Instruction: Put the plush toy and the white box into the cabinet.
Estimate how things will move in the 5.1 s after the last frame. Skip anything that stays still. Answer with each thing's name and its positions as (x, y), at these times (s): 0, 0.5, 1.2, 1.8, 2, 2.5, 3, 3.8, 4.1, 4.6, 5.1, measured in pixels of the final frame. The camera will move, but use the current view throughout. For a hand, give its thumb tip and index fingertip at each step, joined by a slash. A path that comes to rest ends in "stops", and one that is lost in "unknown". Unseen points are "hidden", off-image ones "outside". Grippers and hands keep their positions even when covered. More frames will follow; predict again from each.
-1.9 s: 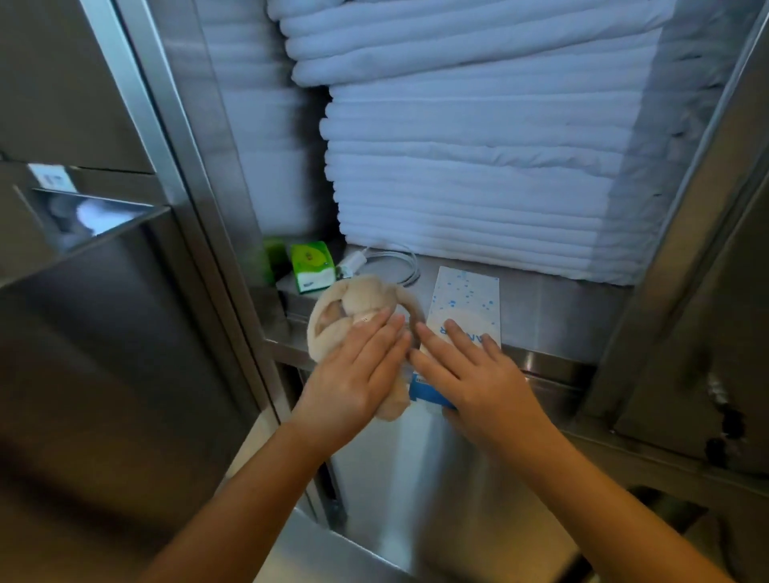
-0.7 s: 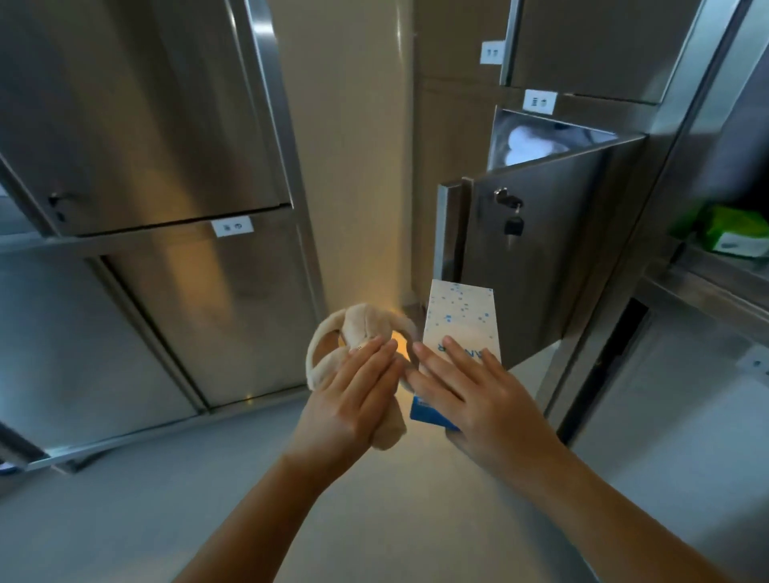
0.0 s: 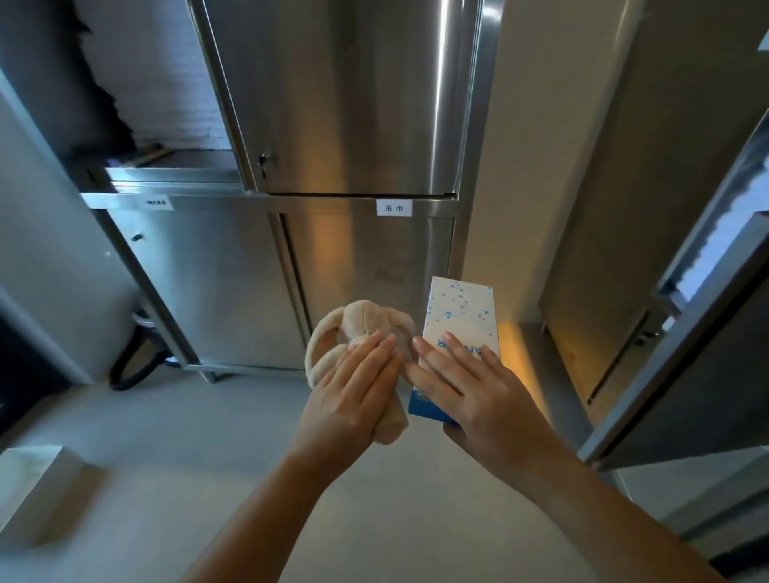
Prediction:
beige plush bunny: (363, 361) (302, 281) (151, 250) (97, 221) (106, 209) (129, 163) (142, 147) (150, 141) stops
white and blue box: (458, 345) (372, 253) (211, 221) (148, 199) (151, 190) (169, 153) (179, 147) (177, 139) (177, 139) (170, 139) (166, 137)
left hand: (396, 392)/(401, 349) (326, 297)/(324, 272) (182, 262)/(177, 245) (122, 232)/(118, 217) (131, 224)/(125, 205) (149, 181)/(146, 162) (157, 160)/(161, 151) (166, 162)/(170, 148) (165, 160)/(167, 150) (159, 151)/(163, 148) (163, 158)/(163, 146)
right hand: (452, 422)/(419, 364) (383, 313)/(347, 272) (227, 272)/(191, 243) (164, 239)/(131, 216) (167, 229)/(136, 205) (180, 187)/(155, 164) (188, 182)/(168, 159) (177, 170)/(168, 149) (175, 166)/(173, 147) (168, 162)/(163, 147) (162, 158)/(161, 142)

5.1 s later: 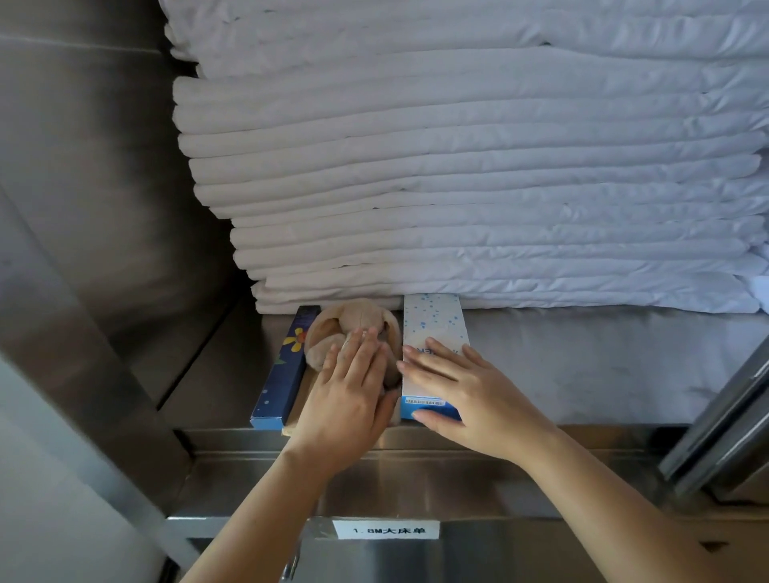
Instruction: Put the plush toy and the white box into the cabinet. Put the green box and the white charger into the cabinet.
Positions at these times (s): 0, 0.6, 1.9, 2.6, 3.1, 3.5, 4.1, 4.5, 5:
left hand: (391, 389)/(377, 350) (469, 422)/(474, 369) unknown
right hand: (411, 406)/(395, 355) (521, 434)/(524, 381) unknown

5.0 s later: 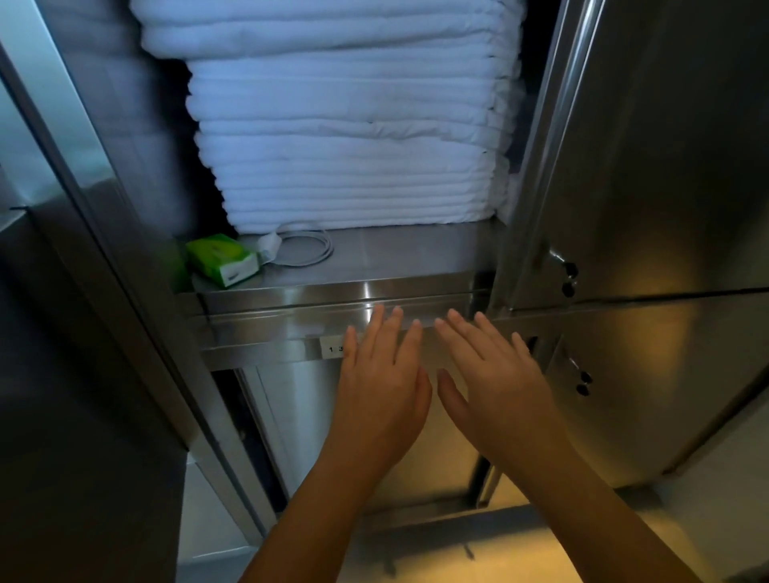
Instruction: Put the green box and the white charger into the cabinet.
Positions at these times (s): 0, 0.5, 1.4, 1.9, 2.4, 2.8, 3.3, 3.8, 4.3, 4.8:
white charger with coiled cable: (294, 248) (294, 248) (294, 248) (294, 248) (297, 243) (297, 244) (301, 248) (303, 249) (305, 251) (318, 268)
left hand: (415, 367)/(408, 328) (352, 334)/(342, 298) (300, 277)/(290, 260) (267, 269)/(257, 247) (259, 272)/(246, 256) (260, 281)/(251, 260) (269, 271)/(256, 265) (257, 273)/(248, 260) (255, 286)/(253, 255) (247, 289)/(247, 259)
right hand: (441, 378)/(444, 327) (367, 329)/(365, 288) (318, 279)/(308, 254) (298, 274)/(288, 249) (290, 271)/(280, 242) (267, 264)/(251, 235) (277, 272)/(262, 243) (279, 290)/(266, 249) (284, 298)/(264, 244) (310, 304)/(277, 268)

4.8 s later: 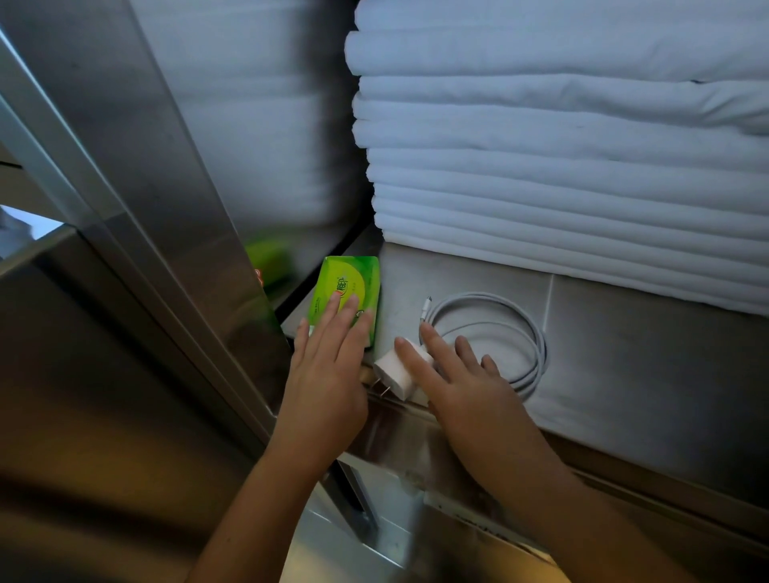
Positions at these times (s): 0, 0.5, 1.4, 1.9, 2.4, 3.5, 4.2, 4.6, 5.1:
green tissue pack: (344, 299) (344, 299) (345, 300) (346, 298) (346, 297) (352, 301) (364, 327) (342, 348) (196, 472)
white charger with coiled cable: (469, 346) (473, 350) (471, 352) (460, 273) (445, 316) (475, 316) (491, 344) (484, 382) (396, 487)
left hand: (343, 370)/(362, 315) (340, 371)/(361, 316) (324, 375)/(348, 311) (338, 351)/(351, 289) (358, 349)/(352, 288) (374, 358)/(368, 310) (357, 396)/(375, 336) (358, 403)/(356, 353) (213, 558)/(199, 486)
right hand: (435, 408)/(402, 339) (429, 399)/(409, 334) (435, 372)/(416, 338) (474, 244)/(492, 190) (476, 267)/(457, 242) (499, 273)/(485, 246) (526, 304)/(510, 275) (523, 338)/(495, 304) (426, 451)/(378, 383)

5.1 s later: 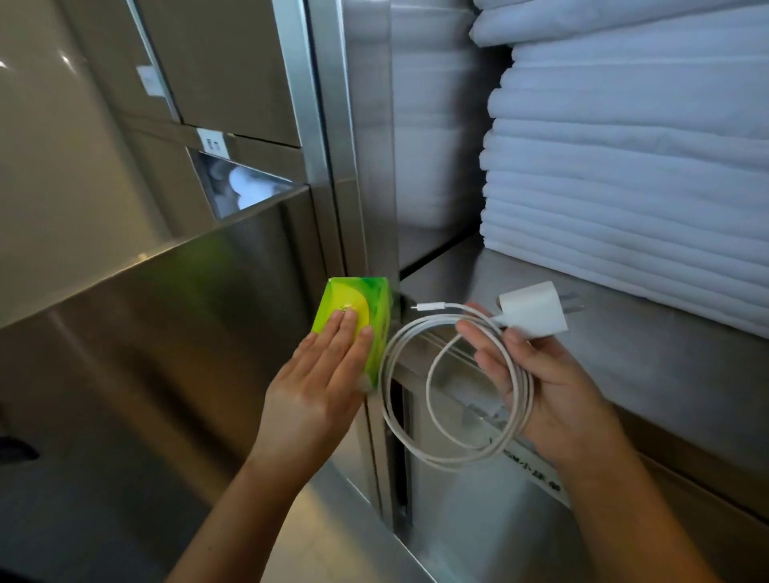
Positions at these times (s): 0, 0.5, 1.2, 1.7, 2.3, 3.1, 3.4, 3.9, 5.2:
green tissue pack: (351, 329) (50, 573) hidden hidden hidden hidden hidden hidden hidden
white charger with coiled cable: (471, 373) (263, 581) outside hidden hidden hidden hidden hidden hidden
left hand: (359, 367)/(359, 328) outside/(107, 532) unknown
right hand: (501, 334)/(474, 302) (294, 505)/(263, 462) outside unknown

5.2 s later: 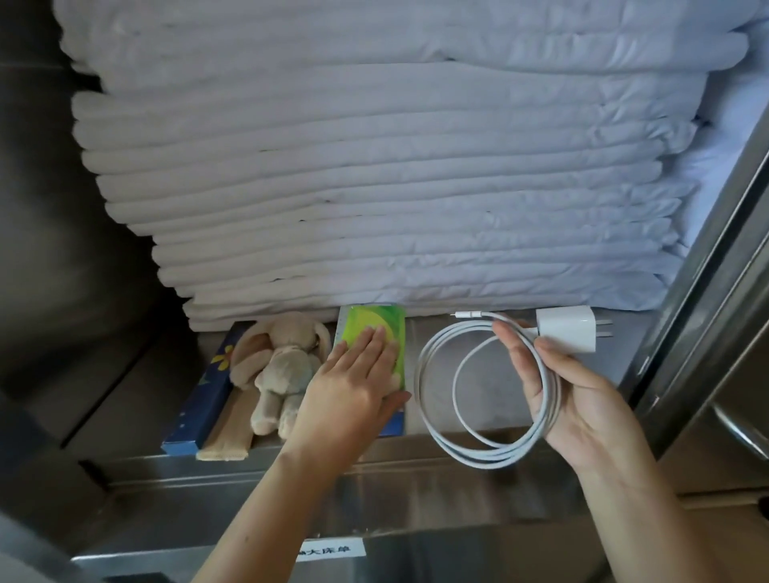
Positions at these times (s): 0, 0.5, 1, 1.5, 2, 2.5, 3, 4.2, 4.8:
green tissue pack: (371, 349) (361, 337) stops
white charger with coiled cable: (501, 379) (491, 357) (508, 316) (479, 321) (479, 335) (483, 363) (485, 359) (469, 360) (469, 360)
left hand: (393, 405)/(383, 354) (383, 381)/(371, 338) (381, 344)/(385, 305) (435, 345)/(422, 288) (427, 353)/(437, 321) (422, 400)/(425, 380) (441, 385)/(435, 364) (472, 428)/(464, 394) outside
right hand: (533, 345)/(506, 325) (518, 321)/(496, 305) (503, 291)/(503, 263) (467, 302)/(464, 264) (490, 357)/(455, 304) (454, 393)/(441, 346) (440, 378)/(436, 335) (501, 440)/(508, 392) outside

